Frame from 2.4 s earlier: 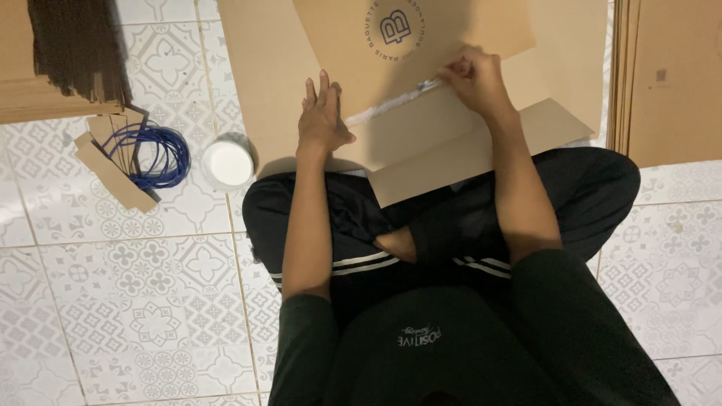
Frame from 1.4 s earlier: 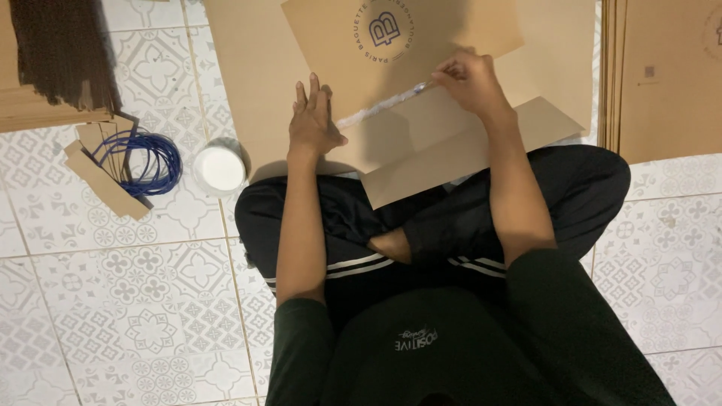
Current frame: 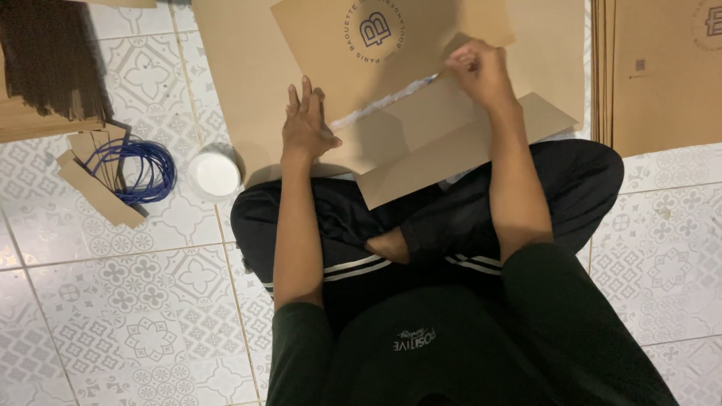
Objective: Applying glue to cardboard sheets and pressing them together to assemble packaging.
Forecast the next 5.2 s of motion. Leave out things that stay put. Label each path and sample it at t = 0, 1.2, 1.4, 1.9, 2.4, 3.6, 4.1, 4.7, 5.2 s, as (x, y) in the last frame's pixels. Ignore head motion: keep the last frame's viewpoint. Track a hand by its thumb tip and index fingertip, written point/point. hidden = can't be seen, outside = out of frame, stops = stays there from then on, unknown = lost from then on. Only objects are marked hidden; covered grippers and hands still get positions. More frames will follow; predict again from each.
small glue brush: (442, 73) (438, 69) (402, 87) (342, 102) (346, 85) (337, 92) (337, 97) (339, 90) (342, 86)
brown sheet with blue logo: (390, 34) (390, 34) (390, 34) (383, 33) (386, 35) (380, 24) (383, 24) (385, 20) (387, 17)
left hand: (336, 147)/(320, 99) (331, 141)/(319, 93) (328, 134)/(321, 94) (331, 116)/(318, 96) (350, 148)/(332, 108) (347, 110)/(308, 106) (344, 106)/(309, 105) (331, 110)/(302, 104) (264, 112)/(242, 106)
right hand: (447, 61)/(452, 61) (447, 58)/(451, 57) (411, 72)/(416, 69) (357, 96)/(356, 95) (364, 80)/(365, 76) (356, 87)/(355, 84) (355, 90)/(354, 85) (359, 85)/(358, 81) (359, 83)/(360, 79)

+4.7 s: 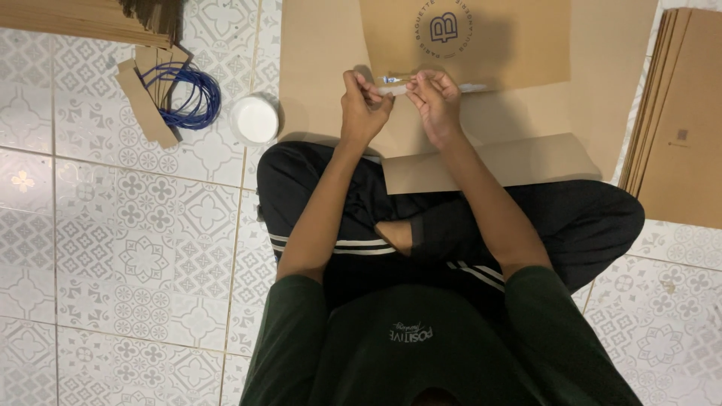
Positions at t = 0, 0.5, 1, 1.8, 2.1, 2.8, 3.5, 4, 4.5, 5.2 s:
small glue brush: (402, 79) (404, 76) (324, 107) (233, 120) (236, 106) (488, 48) (518, 74) (538, 74) (510, 78) (506, 80)
plastic cup of white glue: (254, 120) (254, 120) (254, 120) (244, 132) (243, 130) (261, 114) stops
left hand: (388, 96)/(365, 82) (328, 78)/(310, 65) (233, 152)/(234, 158) (247, 147)/(215, 141) (245, 147)/(211, 141) (413, 107)/(411, 68) (451, 115)/(453, 67) stops
right hand: (422, 79)/(421, 75) (422, 77)/(423, 75) (332, 98)/(340, 93) (232, 121)/(232, 117) (244, 94)/(244, 89) (514, 35)/(517, 33) (530, 66)/(534, 66) (550, 65)/(551, 69) (516, 73)/(521, 70) (512, 74)/(515, 71)

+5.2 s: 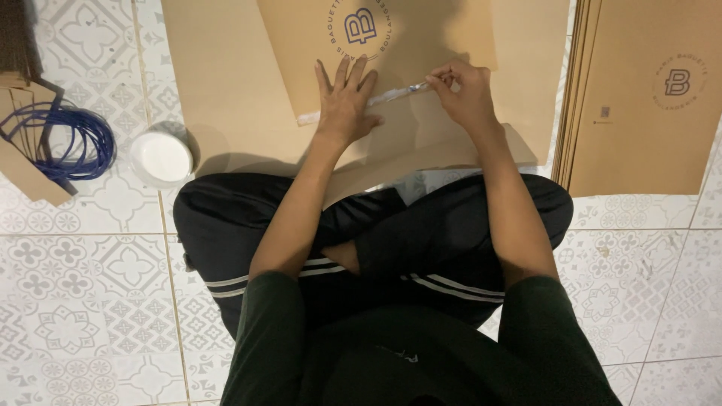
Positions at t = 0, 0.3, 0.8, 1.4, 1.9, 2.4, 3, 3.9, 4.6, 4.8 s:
small glue brush: (425, 85) (423, 84) (435, 79) (444, 78) (449, 77) (450, 82) (375, 82) (179, 128) (320, 41) (432, 24)
left hand: (380, 123)/(373, 74) (380, 123)/(373, 73) (381, 124)/(373, 74) (381, 125)/(374, 74) (381, 126)/(374, 74) (381, 125)/(374, 76) (308, 97)/(279, 50) (191, 147)/(137, 128) (268, 107)/(233, 71) (356, 101)/(341, 59)
right hand: (430, 78)/(432, 75) (427, 80)/(430, 77) (439, 75)/(442, 72) (447, 74)/(451, 71) (454, 71)/(457, 71) (458, 73)/(461, 73) (384, 74)/(387, 70) (175, 128)/(172, 122) (343, 25)/(337, 22) (459, 13)/outside

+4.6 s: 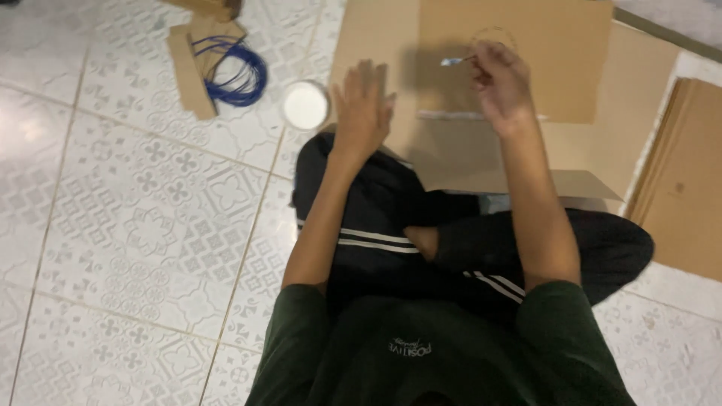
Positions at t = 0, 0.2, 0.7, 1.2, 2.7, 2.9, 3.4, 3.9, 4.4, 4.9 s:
small glue brush: (461, 60) (556, 71) (576, 119) (574, 118) (575, 114) (566, 115) (572, 114) (576, 115) stops
left hand: (391, 102)/(378, 66) (463, 120)/(466, 81) (471, 138)/(482, 101) (473, 142)/(478, 103) stops
right hand: (487, 51)/(482, 48) (584, 67)/(595, 54) (585, 113)/(591, 114) (579, 115)/(584, 114) (581, 109)/(586, 108) (571, 111)/(577, 109) (574, 111)/(579, 108) (579, 112)/(583, 110) (582, 112)/(586, 108) (585, 113)/(591, 111)

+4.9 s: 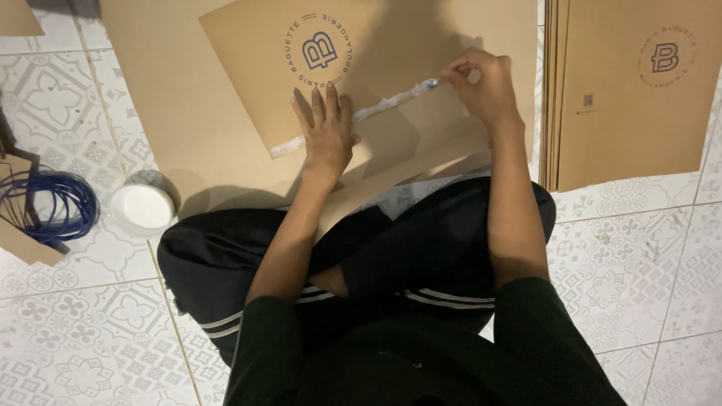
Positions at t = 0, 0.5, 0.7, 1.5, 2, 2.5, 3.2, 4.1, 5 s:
small glue brush: (441, 80) (460, 68) (443, 77) (468, 68) (461, 67) (476, 49) (173, 187) (162, 183) (309, 72)
plastic cup of white glue: (142, 210) (142, 210) (142, 210) (142, 210) (142, 210) (142, 210) (142, 210) (152, 200) (161, 197)
left hand: (356, 137)/(341, 99) (356, 136)/(342, 96) (356, 136)/(341, 96) (356, 136)/(343, 97) (357, 137)/(344, 97) (322, 159)/(297, 103) (164, 171)/(168, 168) (154, 181)/(153, 180) (202, 124)/(178, 108)
right hand: (445, 73)/(448, 70) (465, 58)/(466, 59) (453, 65)/(453, 61) (478, 60)/(477, 59) (473, 57)/(477, 60) (492, 43)/(500, 43) (167, 183)/(171, 176) (163, 173)/(165, 168) (331, 61)/(333, 55)

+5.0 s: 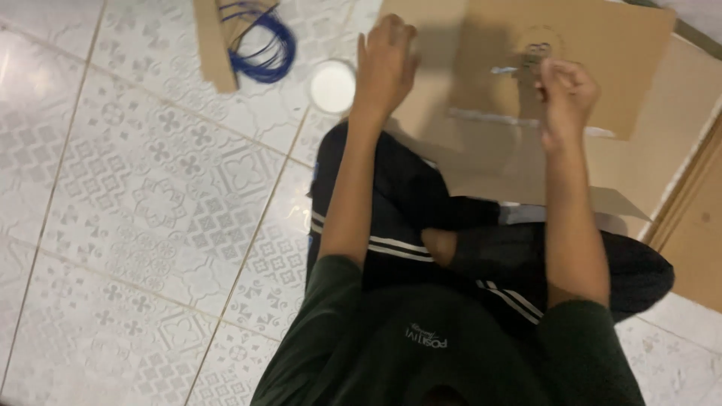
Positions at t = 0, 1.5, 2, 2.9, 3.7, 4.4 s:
small glue brush: (516, 70) (641, 137) (649, 136) (637, 138) (595, 116) (378, 84)
plastic cup of white glue: (333, 87) (333, 87) (333, 87) (333, 87) (333, 87) (342, 99)
left hand: (413, 60)/(412, 36) (489, 140)/(500, 100) (487, 140)/(497, 101) (478, 154)/(499, 101) (418, 119)/(424, 51) (350, 137)/(311, 75)
right hand: (543, 70)/(547, 66) (643, 132)/(650, 132) (661, 129)/(671, 132) (651, 129)/(660, 131) (617, 108)/(622, 113) (383, 78)/(389, 75)

